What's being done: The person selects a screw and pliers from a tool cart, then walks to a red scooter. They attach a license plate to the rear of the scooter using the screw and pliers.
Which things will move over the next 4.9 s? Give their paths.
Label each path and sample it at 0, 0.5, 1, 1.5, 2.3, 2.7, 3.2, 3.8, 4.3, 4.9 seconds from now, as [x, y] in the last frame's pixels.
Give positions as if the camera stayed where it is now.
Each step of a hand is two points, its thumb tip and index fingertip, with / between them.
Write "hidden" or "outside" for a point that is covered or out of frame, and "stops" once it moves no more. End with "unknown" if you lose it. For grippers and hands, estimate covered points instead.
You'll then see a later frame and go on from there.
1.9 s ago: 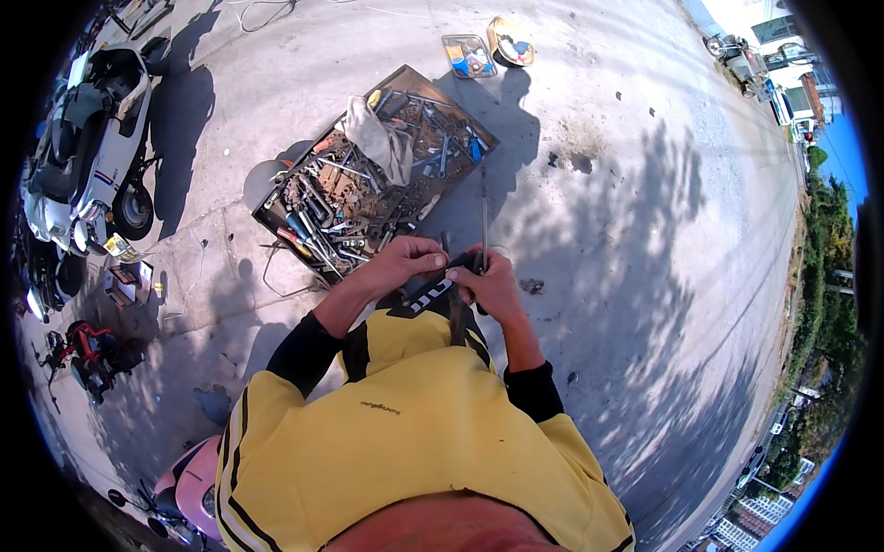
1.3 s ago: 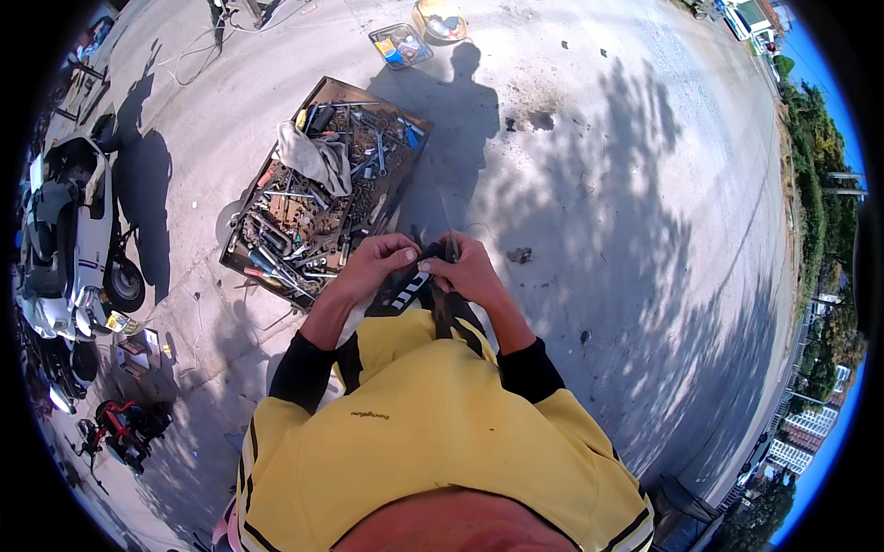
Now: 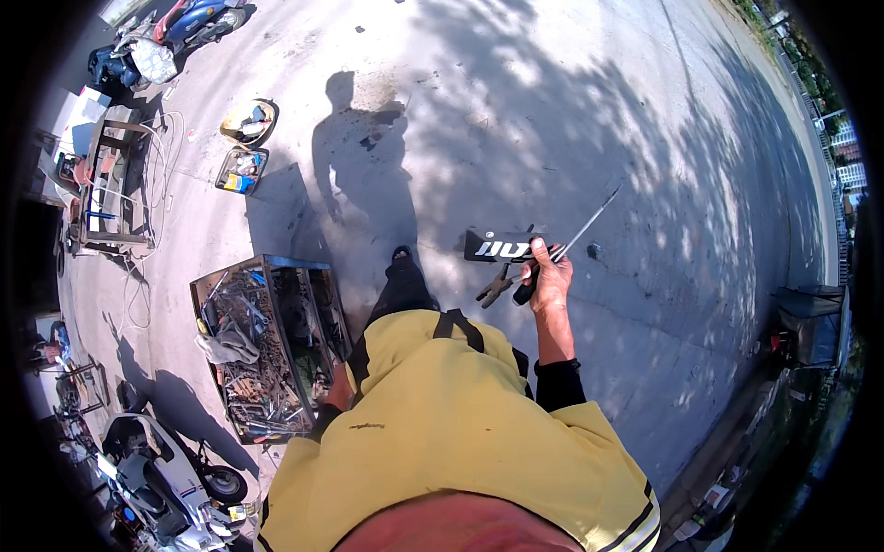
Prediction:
black license plate bunched with pliers and long screwdriver: [511, 254] [580, 240] [600, 281] [613, 318] [666, 335] [669, 349] [671, 352] [708, 382] [680, 423] [661, 448]
left hand: [349, 350]/[352, 347] [342, 267]/[344, 268] [373, 186]/[374, 189] [434, 155]/[435, 158] [488, 180]/[485, 178] [575, 153]/[570, 152] [625, 159]/[622, 161] [607, 209]/[605, 207] [629, 245]/[624, 240] [677, 290]/[677, 287]
right hand: [537, 237]/[541, 247] [609, 251]/[597, 253] [620, 303]/[611, 291] [624, 341]/[619, 330] [674, 355]/[669, 347] [672, 365]/[669, 358] [673, 366]/[670, 358] [711, 398]/[708, 392] [680, 438]/[678, 431] [660, 457]/[658, 451]

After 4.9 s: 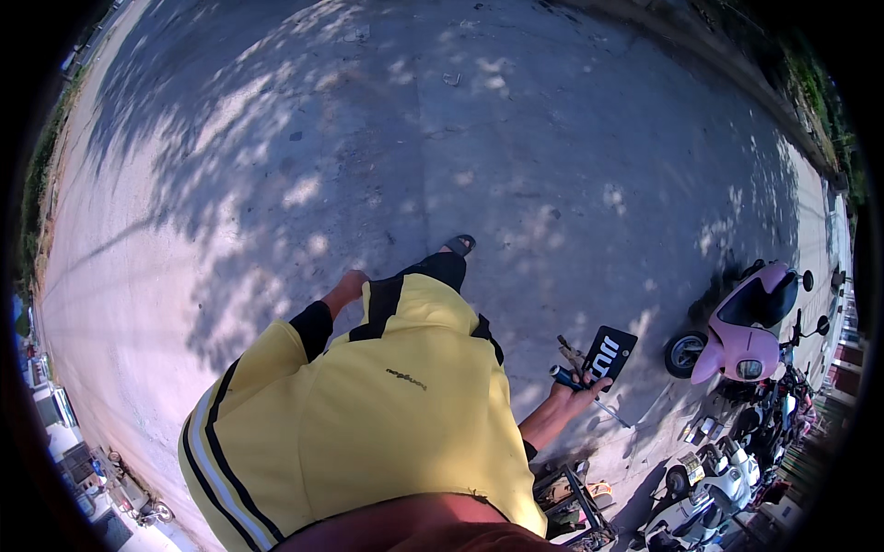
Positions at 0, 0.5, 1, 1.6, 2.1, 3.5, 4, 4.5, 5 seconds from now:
black license plate bunched with pliers and long screwdriver: [604, 359] [619, 332] [638, 293] [657, 339] [628, 435] [681, 404] [717, 375] [731, 373] [720, 386]
left hand: [369, 292]/[366, 291] [379, 217]/[373, 217] [386, 229]/[384, 227] [405, 254]/[399, 254] [481, 243]/[477, 240] [599, 204]/[594, 203] [628, 212]/[623, 214] [655, 223]/[650, 224] [700, 232]/[695, 234]
right hand: [614, 382]/[606, 367] [628, 355]/[619, 339] [654, 310]/[638, 303] [665, 362]/[658, 349] [626, 456]/[625, 443] [683, 422]/[680, 411] [717, 395]/[713, 386] [729, 390]/[724, 385] [717, 400]/[714, 393]

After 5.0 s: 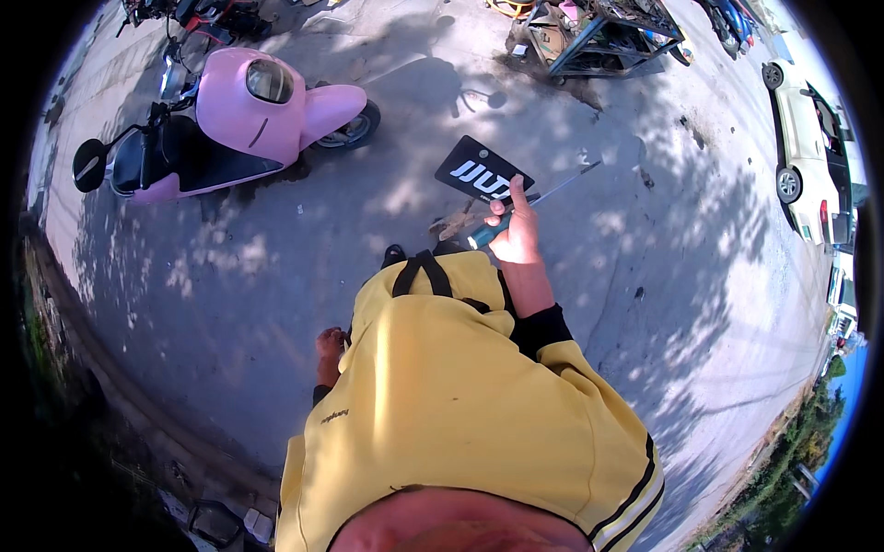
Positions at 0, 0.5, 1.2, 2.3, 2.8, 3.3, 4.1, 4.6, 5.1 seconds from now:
black license plate bunched with pliers and long screwdriver: [486, 181] [520, 223] [455, 201] [474, 189] [477, 193] [456, 188] [384, 207] [366, 235] [375, 247]
left hand: [338, 333]/[342, 330] [336, 324]/[340, 326] [365, 358]/[363, 357] [362, 339]/[361, 339] [352, 334]/[353, 335] [338, 335]/[343, 337] [268, 274]/[271, 275] [276, 279]/[277, 280] [322, 258]/[319, 263]
right hand: [523, 177]/[507, 181] [551, 225]/[532, 219] [483, 191]/[467, 193] [503, 190]/[482, 187] [504, 194]/[487, 189] [488, 172]/[472, 175] [412, 204]/[405, 208] [392, 225]/[386, 233] [393, 231]/[390, 239]

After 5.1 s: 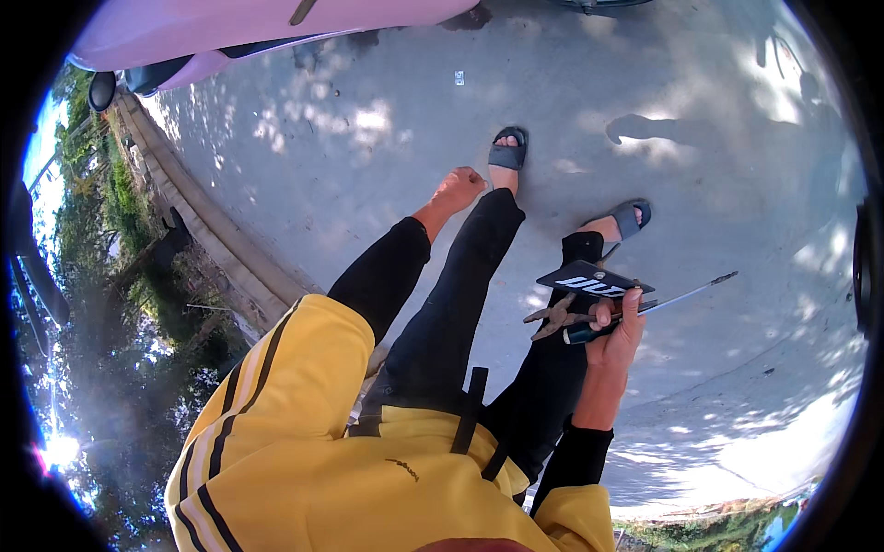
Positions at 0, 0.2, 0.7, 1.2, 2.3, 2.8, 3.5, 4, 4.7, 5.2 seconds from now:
black license plate bunched with pliers and long screwdriver: [594, 288] [578, 271] [595, 248] [599, 241] [581, 491] outside outside outside outside outside
small square metal bracket: [460, 77] [460, 77] [453, 76] [487, 93] outside outside hidden hidden hidden hidden
left hand: [484, 182]/[476, 183] [484, 153]/[474, 156] [460, 82]/[449, 87] [480, 92]/[477, 90] [608, 488]/[623, 480] outside unknown
right hand: [639, 288]/[625, 286] [618, 267]/[609, 262] [626, 228]/[627, 241] [631, 224]/[630, 233] [611, 493]/[626, 475] outside outside unknown

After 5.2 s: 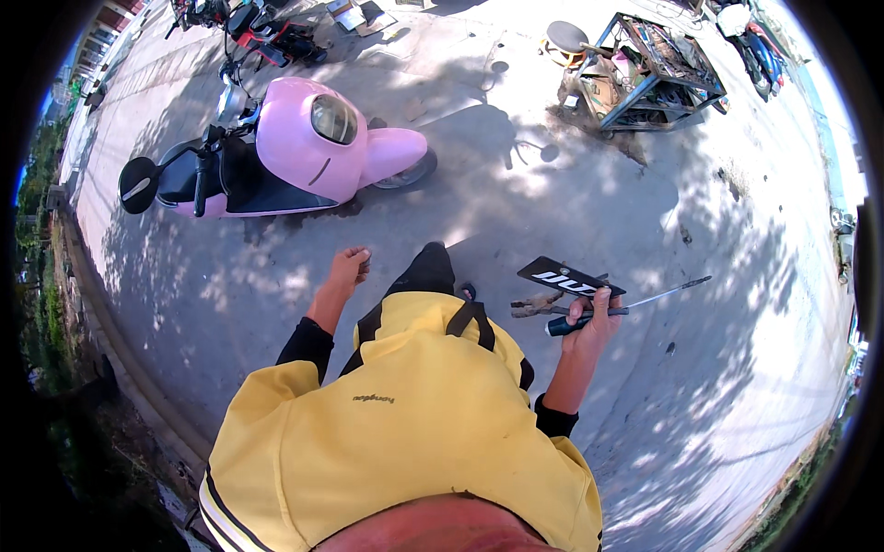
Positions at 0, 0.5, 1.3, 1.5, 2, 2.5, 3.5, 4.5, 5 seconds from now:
black license plate bunched with pliers and long screwdriver: [568, 284] [647, 261] [707, 174] [723, 140] [728, 126] [746, 112] [753, 135] [772, 203] [792, 174]
left hand: [367, 252]/[367, 251] [390, 238]/[391, 236] [459, 165]/[455, 165] [474, 171]/[470, 172] [505, 157]/[499, 158] [588, 61]/[586, 61] [551, 104]/[548, 105] [637, 78]/[637, 73] [677, 66]/[680, 53]
right hand: [606, 285]/[602, 288] [676, 269]/[665, 269] [729, 185]/[712, 182] [743, 145]/[729, 143] [747, 132]/[735, 133] [761, 116]/[750, 117] [772, 143]/[759, 140] [785, 215]/[774, 208] [805, 181]/[794, 178]

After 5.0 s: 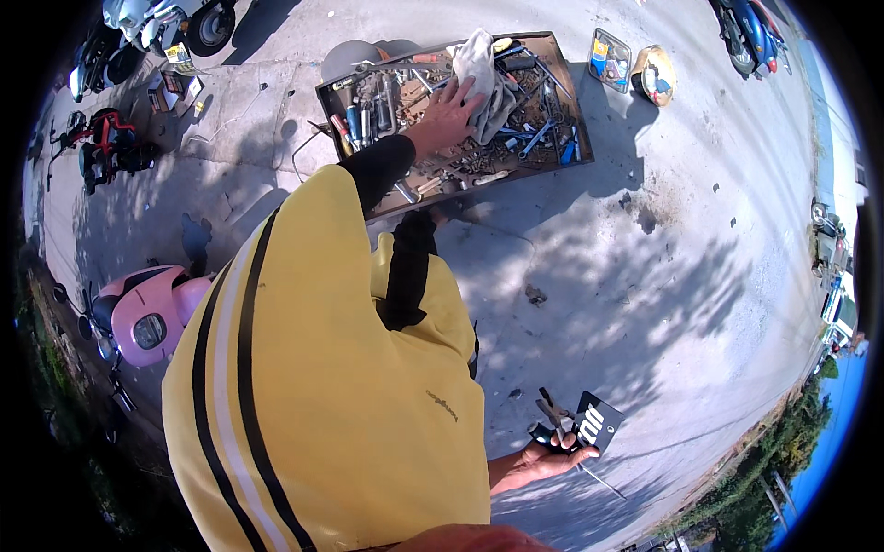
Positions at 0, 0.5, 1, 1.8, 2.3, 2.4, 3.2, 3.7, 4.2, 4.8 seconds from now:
black license plate bunched with pliers and long screwdriver: [591, 425] [612, 403] [645, 373] [636, 374] [648, 352] [648, 352] [639, 356] stops
grey-white rag: [483, 83] [476, 104] [435, 142] [420, 147] stops
yellow-handled screwdriver: [501, 46] [501, 46] [501, 46] [509, 78] [521, 169] [517, 176] stops
long silver socket wrench: hidden hidden [457, 112] [478, 117] [485, 163] stops
left hand: [470, 128]/[482, 96] [458, 125]/[463, 107] [432, 175]/[422, 147] [454, 128]/[456, 117] [472, 162]/[473, 148] [473, 146]/[472, 130] [466, 151]/[469, 144] [462, 143]/[463, 139] [459, 126]/[460, 102] [460, 133]/[459, 112]
right hand: [598, 457]/[586, 435] [628, 429]/[614, 409] [663, 400]/[645, 387] [654, 399]/[633, 387] [670, 376]/[650, 362] [670, 375]/[650, 361] [660, 381]/[640, 364] stops

